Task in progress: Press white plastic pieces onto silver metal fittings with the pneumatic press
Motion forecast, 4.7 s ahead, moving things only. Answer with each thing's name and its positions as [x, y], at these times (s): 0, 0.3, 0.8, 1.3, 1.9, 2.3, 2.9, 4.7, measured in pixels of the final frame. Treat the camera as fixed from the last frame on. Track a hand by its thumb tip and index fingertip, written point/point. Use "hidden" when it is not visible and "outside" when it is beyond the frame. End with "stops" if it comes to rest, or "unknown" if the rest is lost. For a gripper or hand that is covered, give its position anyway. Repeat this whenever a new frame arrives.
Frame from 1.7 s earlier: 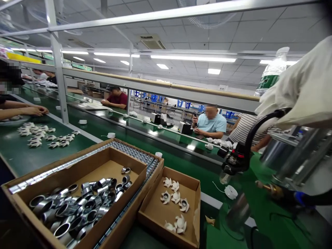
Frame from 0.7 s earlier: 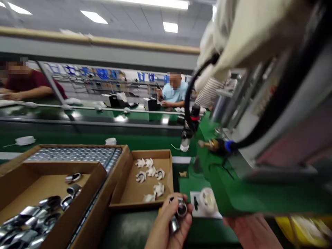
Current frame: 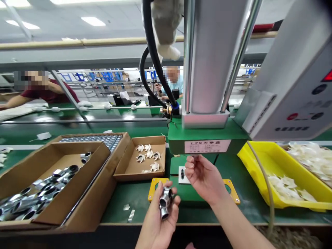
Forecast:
bunch of silver metal fittings: [165, 203] [163, 199] [152, 201] [155, 202] [185, 200] [185, 192] [184, 182] hidden
left hand: [165, 185]/[169, 183] [168, 193]/[163, 183] [160, 199]/[159, 188] [155, 201]/[159, 188] [189, 183]/[193, 189] unknown
right hand: [197, 156]/[196, 157] [199, 156]/[195, 158] [233, 201]/[229, 187] [227, 199]/[224, 190] [188, 154]/[187, 154] [245, 172]/[239, 169] [285, 166]/[290, 169] unknown

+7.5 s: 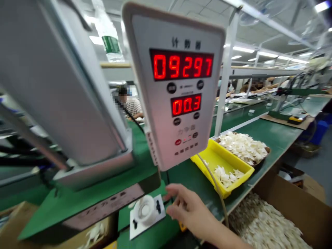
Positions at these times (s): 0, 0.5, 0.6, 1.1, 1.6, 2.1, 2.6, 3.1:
bunch of silver metal fittings: hidden outside outside outside outside [147, 241] hidden hidden
white plastic finned piece: hidden [142, 234] outside outside hidden hidden hidden hidden
white plastic finned piece: hidden [131, 222] outside outside hidden hidden hidden hidden
white plastic finned piece: hidden hidden hidden hidden hidden hidden [228, 160] [212, 169]
silver metal ring fitting: hidden hidden hidden hidden outside [150, 220] [144, 207] [134, 209]
right hand: [171, 210]/[167, 190] [125, 218]/[126, 220] [110, 242]/[111, 237] [79, 239]/[80, 232] [222, 173]/[220, 169] [231, 169]/[223, 165] [223, 163]/[221, 157] [207, 178]/[203, 163]

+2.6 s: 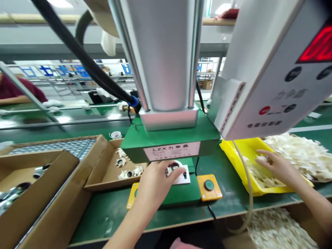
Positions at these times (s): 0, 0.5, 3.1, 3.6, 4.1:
white plastic finned piece: [262, 160] [240, 162] [190, 170] [188, 164] [187, 157]
silver metal ring fitting: [175, 166] [168, 164] hidden hidden hidden
left hand: [183, 168]/[178, 167] [180, 157]/[175, 152] unknown
right hand: [259, 160]/[257, 153] [240, 166]/[238, 152] unknown

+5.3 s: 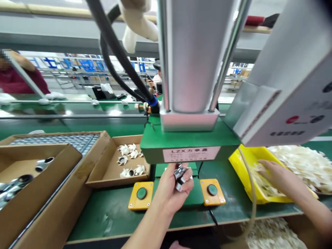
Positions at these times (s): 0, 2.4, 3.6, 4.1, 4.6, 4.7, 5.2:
bunch of silver metal fittings: [180, 177] hidden [169, 173] [165, 179] [159, 185] [153, 189] [138, 218]
white plastic finned piece: [259, 168] [184, 173] [262, 171] hidden hidden hidden hidden
white plastic finned piece: hidden hidden hidden hidden [268, 168] [256, 158] [176, 171]
left hand: [180, 156]/[182, 166] [139, 210]/[145, 197] [182, 173]/[177, 168] [186, 160]/[177, 176] [170, 165]/[166, 177] [163, 170]/[161, 172] [147, 189]/[150, 190]
right hand: [260, 168]/[259, 161] [216, 205]/[210, 199] [258, 171]/[254, 164] unknown

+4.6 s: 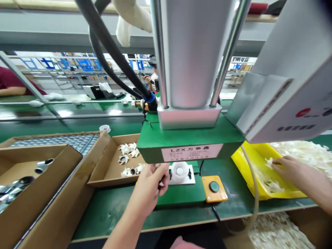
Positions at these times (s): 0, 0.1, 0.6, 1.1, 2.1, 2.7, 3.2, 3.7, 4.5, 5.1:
bunch of silver metal fittings: [160, 184] [154, 187] [140, 217] [139, 204] [138, 213] [150, 231] [149, 222] [178, 209] [172, 206] [155, 198]
white plastic finned piece: [270, 163] [258, 153] [177, 169] [179, 169] [200, 177] [142, 164] [129, 160] hidden hidden hidden
silver metal ring fitting: hidden hidden hidden hidden hidden hidden [158, 208] [181, 196] [187, 164] [179, 169]
left hand: [170, 163]/[167, 175] [164, 169]/[162, 170] [148, 188]/[151, 188] [149, 192]/[152, 189] [145, 190]/[150, 187] [156, 209]/[157, 202] [148, 193]/[161, 187] [172, 180]/[182, 173] [170, 184]/[176, 186] [157, 181]/[164, 189]
right hand: [269, 163]/[272, 162] [258, 163]/[258, 158] [188, 164]/[188, 169] [200, 173]/[192, 168] [197, 174]/[194, 170] [140, 177]/[138, 172] [169, 180]/[165, 179] [187, 200]/[179, 190] [189, 162]/[188, 162] [201, 186]/[194, 185]

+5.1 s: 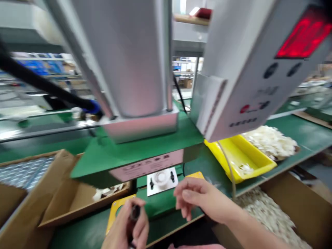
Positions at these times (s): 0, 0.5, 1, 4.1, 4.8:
bunch of silver metal fittings: [133, 220] [143, 213] [151, 208] [143, 206] [140, 196]
white plastic finned piece: hidden hidden [234, 148] [192, 171] hidden
right hand: [182, 192]/[176, 193] [235, 162]/[228, 154] [236, 148]/[233, 142] [187, 173]/[182, 168] [227, 150]/[227, 148]

